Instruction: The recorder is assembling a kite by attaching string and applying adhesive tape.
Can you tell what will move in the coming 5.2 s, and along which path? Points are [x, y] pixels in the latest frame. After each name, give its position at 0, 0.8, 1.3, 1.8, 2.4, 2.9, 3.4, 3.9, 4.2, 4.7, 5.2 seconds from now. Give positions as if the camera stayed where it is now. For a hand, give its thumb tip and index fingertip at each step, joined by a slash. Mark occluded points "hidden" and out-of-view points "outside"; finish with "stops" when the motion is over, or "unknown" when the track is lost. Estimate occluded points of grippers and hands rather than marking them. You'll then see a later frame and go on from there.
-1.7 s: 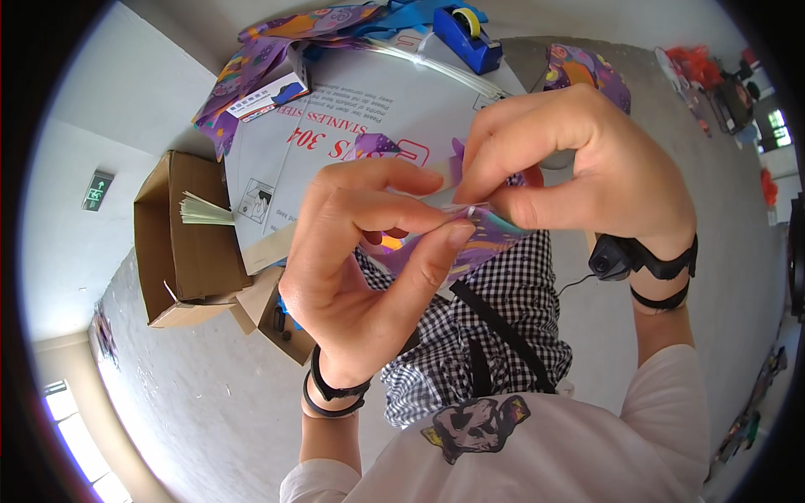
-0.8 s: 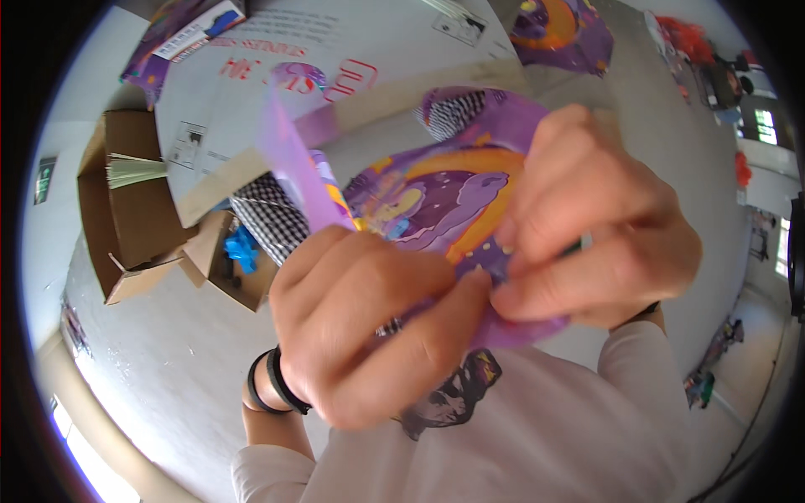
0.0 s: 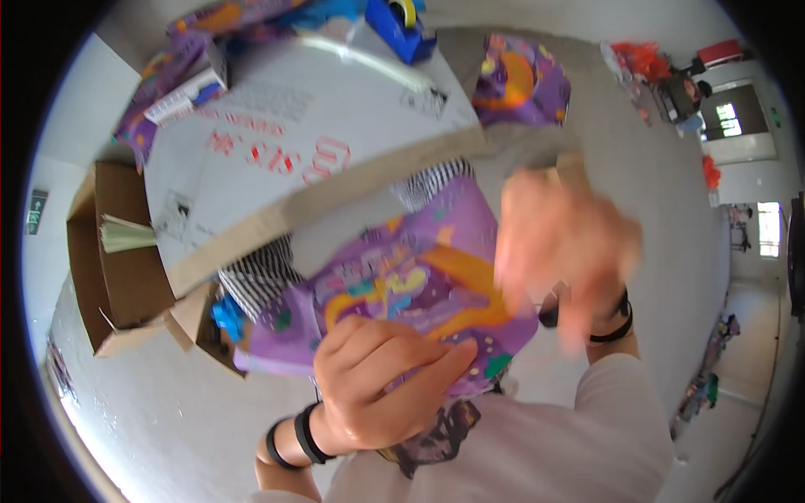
purple cartoon kite: [400, 287] [374, 236] [371, 249] [381, 240] [382, 257] [381, 274] [380, 298] [385, 304] [385, 301] [386, 295] [367, 259]
piece of clear tape: hidden hidden [445, 36] [443, 51] [433, 50] [421, 95] [461, 337] [470, 361] [466, 365] [466, 364] [453, 336]
left hand: [434, 377]/[462, 350] [387, 316]/[380, 288] [396, 335]/[398, 300] [404, 332]/[412, 297] [423, 335]/[431, 313] [427, 340]/[429, 321] [433, 371]/[447, 361] [444, 370]/[449, 359] [441, 370]/[439, 367] [440, 353]/[451, 343] [420, 314]/[440, 302]
right hand: [533, 264]/[513, 250] [426, 14]/[430, 19] [448, 42]/[456, 48] [435, 54]/[440, 61] [428, 55]/[432, 59] [445, 80]/[438, 86] [485, 342]/[486, 342] [505, 353]/[483, 359] [509, 357]/[477, 363] [507, 359]/[472, 365] [510, 351]/[467, 340]

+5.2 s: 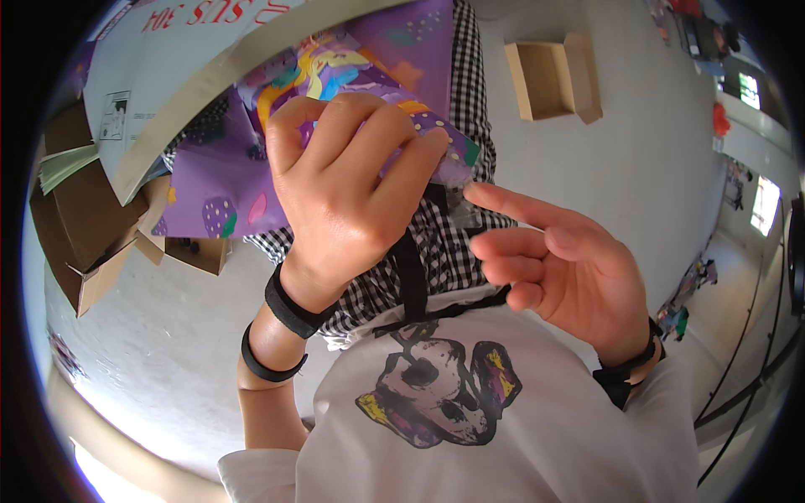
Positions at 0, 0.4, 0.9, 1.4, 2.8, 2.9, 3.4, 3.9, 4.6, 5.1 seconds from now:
purple cartoon kite: [321, 75] [152, 215] outside outside outside outside outside outside [225, 13] [257, 6]
piece of clear tape: [458, 189] [436, 8] hidden hidden hidden hidden hidden hidden hidden hidden
left hand: [406, 157]/[439, 134] [380, 32]/[376, 1] outside unknown
right hand: [549, 217]/[478, 197] [508, 59]/[487, 9] unknown

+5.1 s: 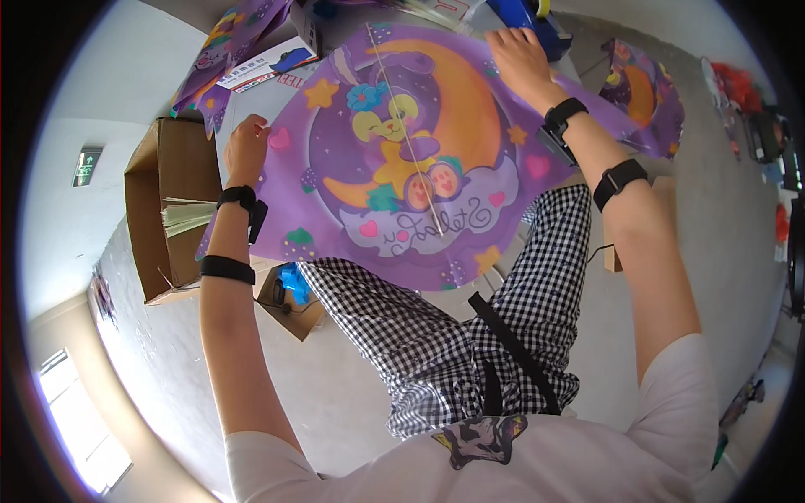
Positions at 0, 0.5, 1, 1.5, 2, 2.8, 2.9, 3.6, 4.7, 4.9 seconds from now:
purple cartoon kite: [402, 145] [403, 148] [384, 143] [382, 144] [379, 150] [409, 149] [409, 149] [408, 151] [409, 178] [408, 179]
left hand: [266, 133]/[260, 122] [322, 257]/[303, 220] [299, 224]/[279, 199] [386, 219]/[381, 173] [369, 209]/[374, 174] [414, 250]/[409, 226] [418, 252]/[410, 231] [432, 244]/[424, 237] stops
right hand: [495, 58]/[489, 42] [493, 167]/[487, 126] [455, 181]/[465, 138] [450, 189]/[466, 147] [446, 191]/[461, 148] [447, 221]/[448, 209] [446, 225]/[447, 216] [445, 235]/[438, 225] [439, 233]/[438, 233] [439, 232]/[439, 234]

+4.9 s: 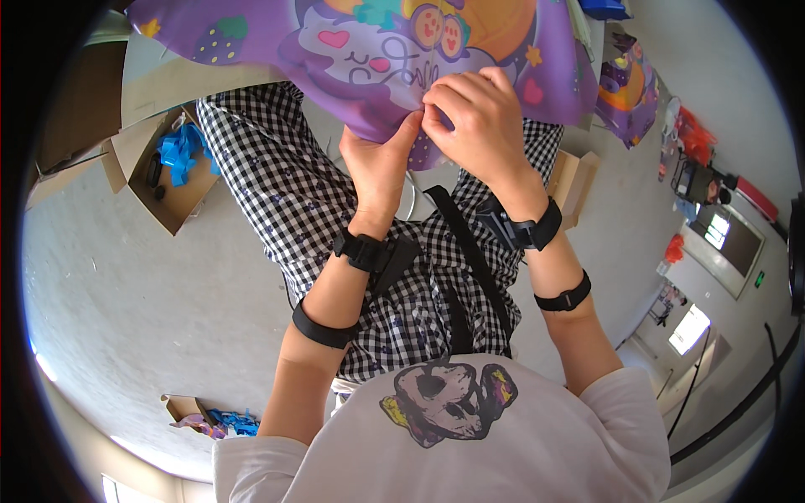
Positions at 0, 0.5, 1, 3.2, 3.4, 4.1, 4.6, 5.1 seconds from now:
purple cartoon kite: [415, 28] [415, 27] [410, 26] [404, 4] outside outside outside outside
left hand: [417, 112]/[395, 100] [410, 114]/[393, 101] [403, 111]/[390, 100] [342, 63]/[363, 24] [371, 42]/[398, 2] [380, 52]/[414, 6] stops
right hand: [433, 102]/[435, 103] [439, 94]/[449, 94] [421, 114]/[432, 98] [418, 54]/[424, 45] [438, 41]/[443, 31] [419, 57]/[423, 34] [402, 70]/[408, 53] [409, 62]/[414, 44]

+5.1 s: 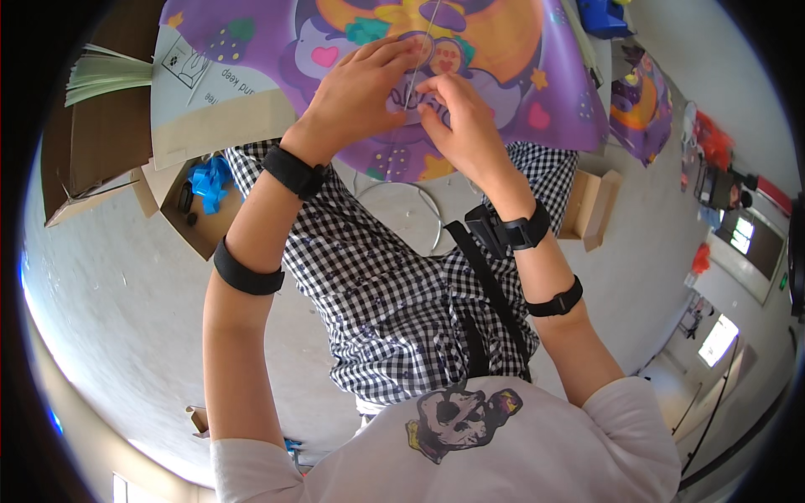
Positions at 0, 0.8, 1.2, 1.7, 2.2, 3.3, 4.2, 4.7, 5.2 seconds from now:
purple cartoon kite: [428, 28] [430, 33] [428, 34] [429, 37] [430, 34] [433, 12] [406, 7] [412, 4] [412, 4]
thin white kite rod: hidden hidden hidden hidden hidden hidden hidden [558, 12] [580, 56]
left hand: [397, 101]/[420, 52] [398, 100]/[419, 51] [399, 100]/[420, 50] [394, 95]/[426, 50] [390, 78]/[424, 48] [384, 88]/[414, 50] [397, 72]/[412, 23] unknown
right hand: [423, 107]/[426, 89] [416, 113]/[418, 92] [411, 114]/[416, 91] [407, 116]/[412, 98] [397, 130]/[405, 98] [420, 164]/[415, 139] [549, 79]/[555, 73] [595, 55]/[595, 56] [604, 123]/[609, 125]

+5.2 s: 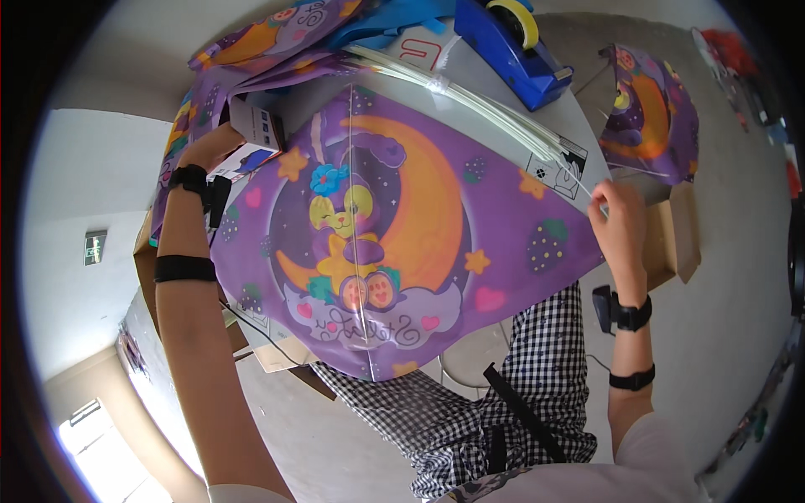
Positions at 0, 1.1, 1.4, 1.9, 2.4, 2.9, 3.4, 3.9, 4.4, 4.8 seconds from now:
thin white kite rod: [535, 141] [547, 177] [548, 180] [546, 184] [550, 189] [541, 188] [526, 219] [478, 278] [448, 438] [462, 366]
small clear rod end cap: hidden hidden hidden hidden hidden hidden [394, 156] [351, 384] [334, 467] hidden
left hand: [243, 150]/[254, 137] [215, 156]/[215, 148] [222, 151]/[219, 146] [232, 130]/[227, 123] [231, 124]/[226, 120] [207, 142]/[202, 143] [387, 155]/[384, 150] [331, 392]/[329, 372] [328, 473]/[335, 463] unknown
right hand: [595, 198]/[599, 200] [608, 281]/[609, 273] [607, 284]/[607, 274] [606, 287]/[604, 276] [604, 286]/[603, 276] [601, 291]/[601, 284] [578, 326]/[576, 323] [570, 363]/[565, 365] [571, 408]/[565, 409] [571, 411]/[564, 410]

